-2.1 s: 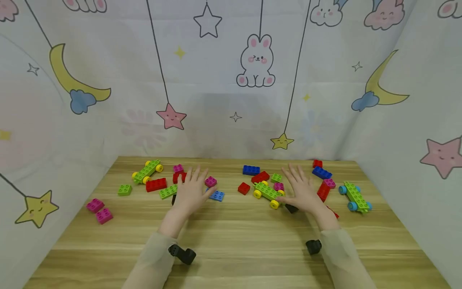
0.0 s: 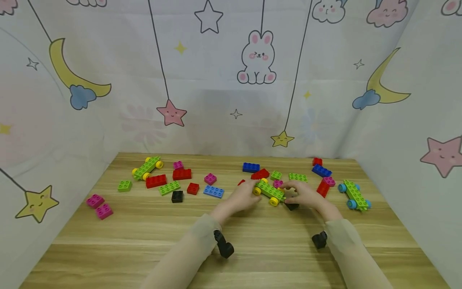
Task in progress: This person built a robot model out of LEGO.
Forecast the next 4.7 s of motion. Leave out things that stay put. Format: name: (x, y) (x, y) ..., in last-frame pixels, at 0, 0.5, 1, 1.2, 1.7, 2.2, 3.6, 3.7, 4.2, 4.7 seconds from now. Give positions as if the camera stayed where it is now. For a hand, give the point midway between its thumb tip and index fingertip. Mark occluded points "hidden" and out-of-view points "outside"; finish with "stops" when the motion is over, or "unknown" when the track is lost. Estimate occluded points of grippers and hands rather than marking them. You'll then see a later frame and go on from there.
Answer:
green car base with yellow wheels: (269, 190) (269, 191) (268, 194) (267, 196) (266, 199) (263, 204) (261, 207) (261, 208) (261, 214) (259, 221)
left hand: (257, 188) (257, 188) (258, 191) (258, 194) (258, 197) (255, 202) (254, 204) (254, 204) (255, 210) (253, 216)
right hand: (277, 192) (275, 194) (272, 198) (271, 200) (268, 204) (265, 210) (259, 204) (259, 205) (259, 211) (256, 217)

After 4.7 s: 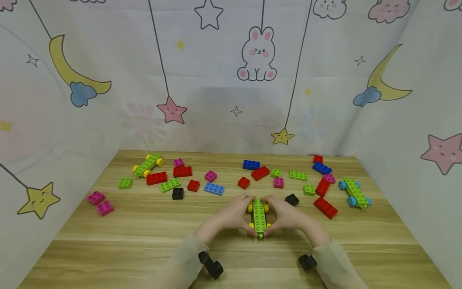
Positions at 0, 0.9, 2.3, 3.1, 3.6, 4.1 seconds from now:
right hand: (256, 213) (254, 216) (269, 191) (276, 179) stops

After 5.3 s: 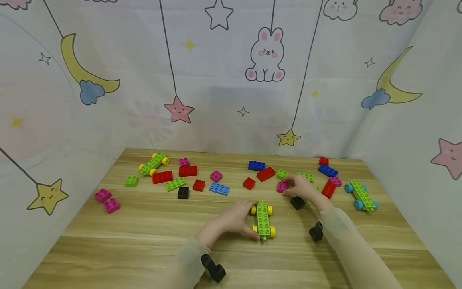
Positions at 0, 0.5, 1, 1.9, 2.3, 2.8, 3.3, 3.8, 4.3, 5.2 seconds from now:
pink square brick: (282, 187) (282, 186) (275, 187) (266, 202) (265, 205) (265, 208) stops
right hand: (277, 186) (276, 185) (271, 186) (260, 201) (259, 205) (259, 207) stops

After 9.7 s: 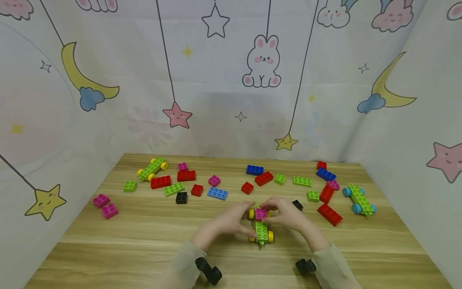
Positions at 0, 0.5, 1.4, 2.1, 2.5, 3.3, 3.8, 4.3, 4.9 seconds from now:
right hand: (256, 213) (264, 202) (295, 174) (297, 173) (294, 176) (293, 181) stops

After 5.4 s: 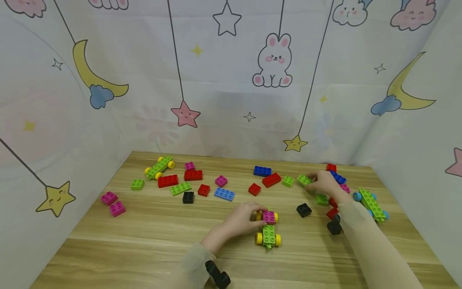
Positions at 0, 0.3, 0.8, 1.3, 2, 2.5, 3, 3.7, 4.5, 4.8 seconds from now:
flat green rectangular plate: (305, 181) (303, 176) (288, 185) (278, 194) (275, 201) (271, 202) (268, 205) (265, 205) (271, 209) (271, 213)
left hand: (263, 215) (263, 215) (263, 215) (263, 214) (263, 210) (264, 205) (265, 206) (261, 204) (266, 207) (267, 210)
right hand: (299, 181) (297, 177) (282, 186) (272, 194) (270, 201) (266, 203) (263, 205) (269, 199) (267, 208) (266, 211)

